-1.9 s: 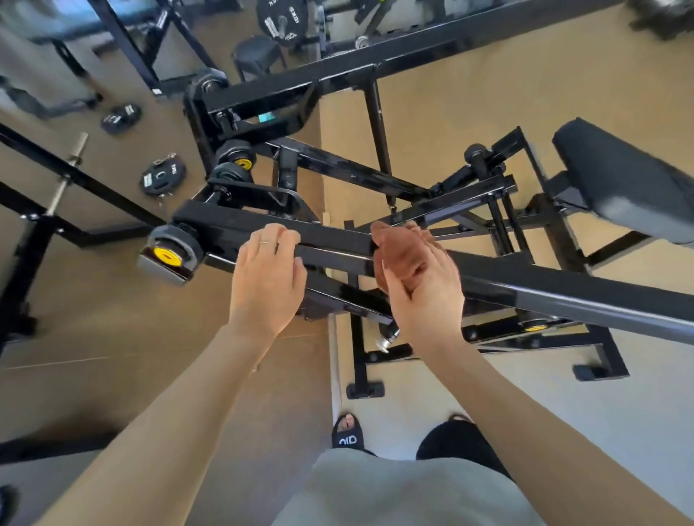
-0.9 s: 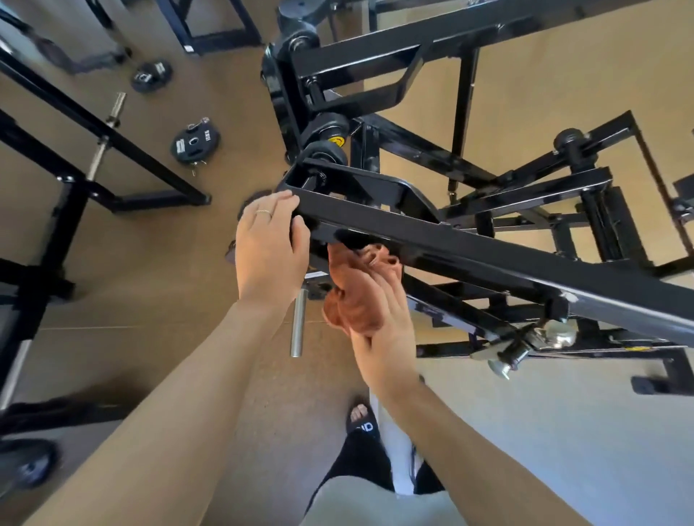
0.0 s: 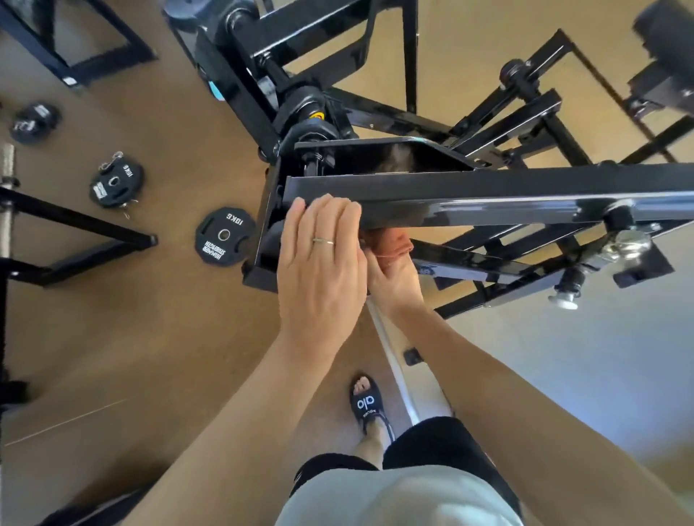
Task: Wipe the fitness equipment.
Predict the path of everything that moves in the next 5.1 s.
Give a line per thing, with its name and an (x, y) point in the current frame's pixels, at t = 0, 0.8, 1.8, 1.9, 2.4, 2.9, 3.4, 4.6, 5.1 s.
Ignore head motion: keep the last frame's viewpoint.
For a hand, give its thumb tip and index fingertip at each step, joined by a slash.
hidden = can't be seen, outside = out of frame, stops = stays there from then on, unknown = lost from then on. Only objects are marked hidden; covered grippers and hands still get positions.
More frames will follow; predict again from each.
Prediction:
reddish-brown cleaning cloth: (389, 244) (433, 244) (480, 263) (470, 260) (470, 270) (467, 271) (474, 264) (488, 296) (537, 278)
left hand: (344, 231)/(349, 208) (406, 260)/(393, 225) (439, 263)/(434, 248) (439, 261)/(435, 248) (443, 262)/(442, 248) (445, 267)/(441, 248) (448, 270)/(444, 249) (453, 267)/(450, 253) (548, 276)/(541, 273)
right hand: (357, 245)/(358, 235) (425, 238)/(422, 244) (481, 261)/(484, 252) (464, 262)/(473, 249) (463, 274)/(482, 258) (462, 273)/(476, 264) (470, 270)/(472, 252) (483, 302)/(493, 288) (532, 276)/(516, 265)

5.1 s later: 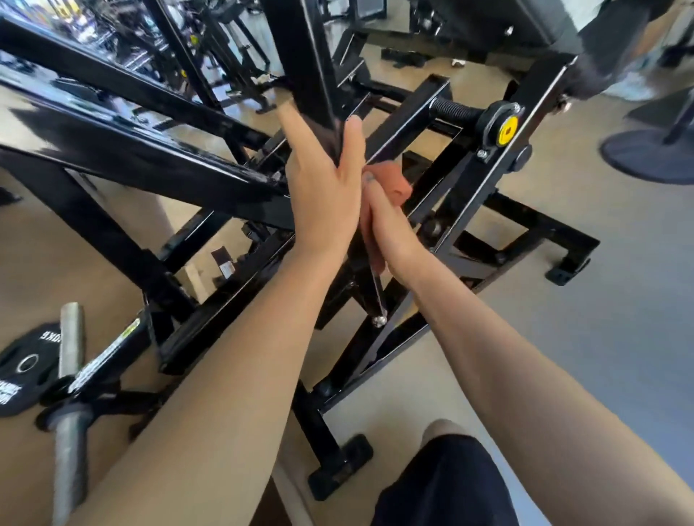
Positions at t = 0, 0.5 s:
reddish-brown cleaning cloth: (385, 195) (374, 180)
right hand: (364, 180)/(351, 193) (344, 191)/(341, 208)

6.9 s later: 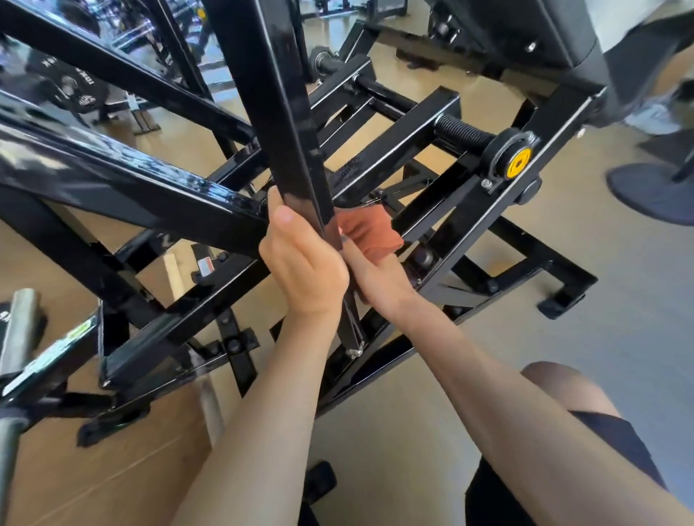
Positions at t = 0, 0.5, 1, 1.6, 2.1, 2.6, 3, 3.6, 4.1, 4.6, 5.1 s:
reddish-brown cleaning cloth: (369, 232) (420, 228) (462, 225) (451, 240) (460, 227) (481, 243) (569, 100) (542, 99) (521, 124) (470, 211) (458, 226)

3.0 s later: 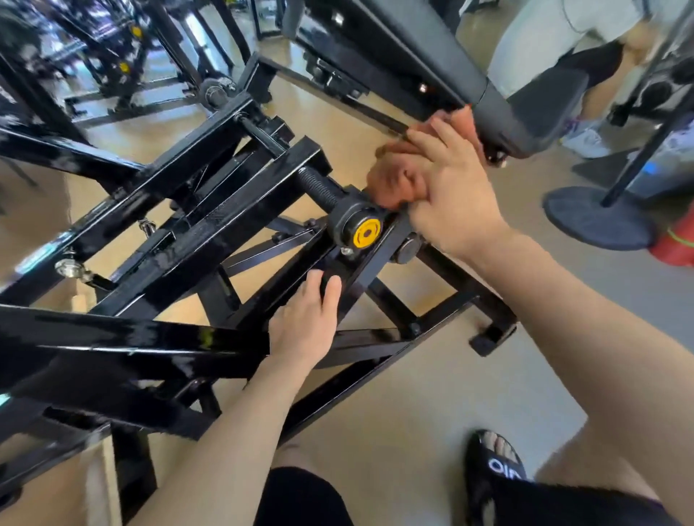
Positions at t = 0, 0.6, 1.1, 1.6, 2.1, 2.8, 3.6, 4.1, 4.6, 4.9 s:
reddish-brown cleaning cloth: (418, 163) (395, 159) (362, 191) (338, 277) (325, 295) (320, 322) (286, 329) (283, 330) (197, 240) (174, 256)
left hand: (335, 277)/(327, 278) (334, 278)/(325, 281) (332, 279)/(318, 274) (308, 316)/(298, 306) (272, 359)/(245, 317) (265, 355)/(243, 319) unknown
right hand: (417, 192)/(396, 166) (385, 175)/(385, 187) (375, 209)/(365, 215) (323, 309)/(312, 283) (325, 326)/(301, 286) (318, 368)/(301, 332) (286, 364)/(265, 340) (282, 346)/(264, 342) (197, 272)/(165, 256) (174, 271)/(155, 275)

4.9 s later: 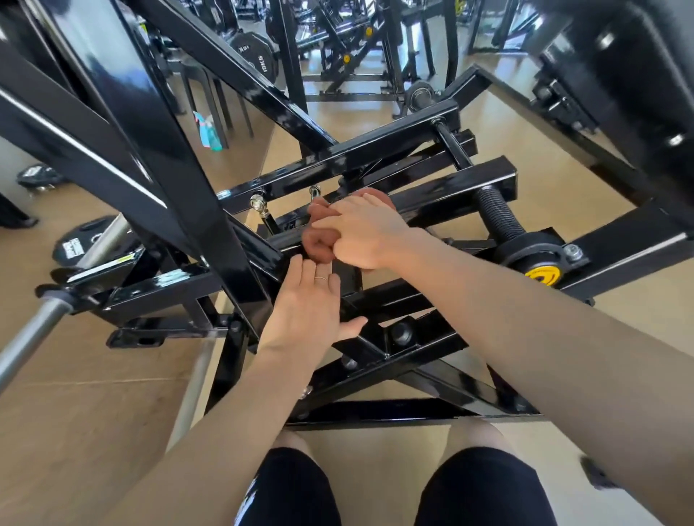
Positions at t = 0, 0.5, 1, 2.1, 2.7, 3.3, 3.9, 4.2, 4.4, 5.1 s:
reddish-brown cleaning cloth: (338, 224) (332, 226) (411, 204) (393, 215) (340, 235) (391, 220) (320, 239) (369, 226) (331, 236) (395, 298)
left hand: (366, 317)/(315, 280) (366, 318)/(314, 274) (366, 320)/(313, 285) (367, 318)/(311, 294) (366, 316)/(312, 298) (366, 318)/(313, 295) (362, 319)/(305, 300) (365, 319)/(311, 299) (366, 320)/(308, 299) (367, 318)/(314, 292)
right hand: (334, 237)/(317, 234) (316, 256)/(299, 249) (399, 217)/(403, 226) (395, 234)/(370, 202) (332, 257)/(306, 218) (380, 242)/(351, 195) (322, 259)/(290, 225) (361, 245)/(335, 201) (324, 257)/(302, 219) (392, 313)/(379, 283)

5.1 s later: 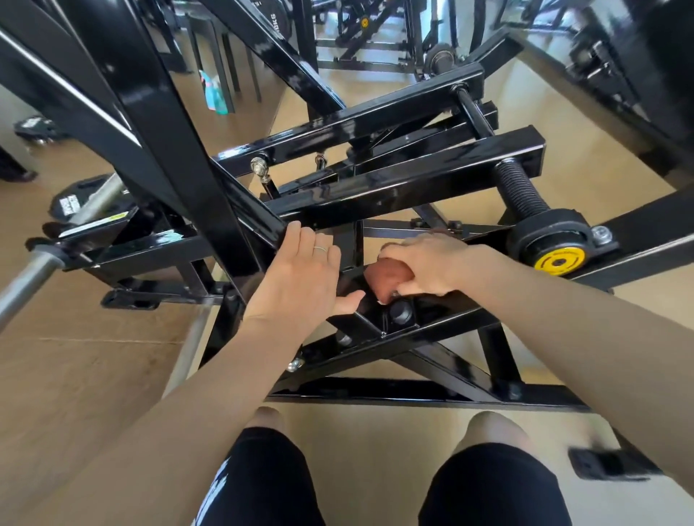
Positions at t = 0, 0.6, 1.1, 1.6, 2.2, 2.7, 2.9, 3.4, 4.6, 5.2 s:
reddish-brown cleaning cloth: (397, 275) (369, 278) (362, 274) (433, 247) (373, 269) (344, 258) (350, 272) (352, 272) (331, 386) (311, 391)
left hand: (366, 293)/(311, 262) (370, 288)/(309, 263) (372, 286)/(313, 259) (369, 290)/(308, 263) (367, 284)/(308, 263) (367, 285)/(307, 267) (365, 287)/(306, 267) (367, 288)/(309, 264) (323, 370)/(335, 354) (312, 365)/(318, 356)
right hand: (393, 290)/(381, 258) (374, 293)/(357, 261) (364, 290)/(349, 257) (447, 258)/(456, 220) (334, 270)/(328, 255) (336, 251)/(334, 250) (346, 280)/(332, 268) (344, 274)/(336, 266) (329, 372)/(343, 337) (312, 390)/(330, 370)

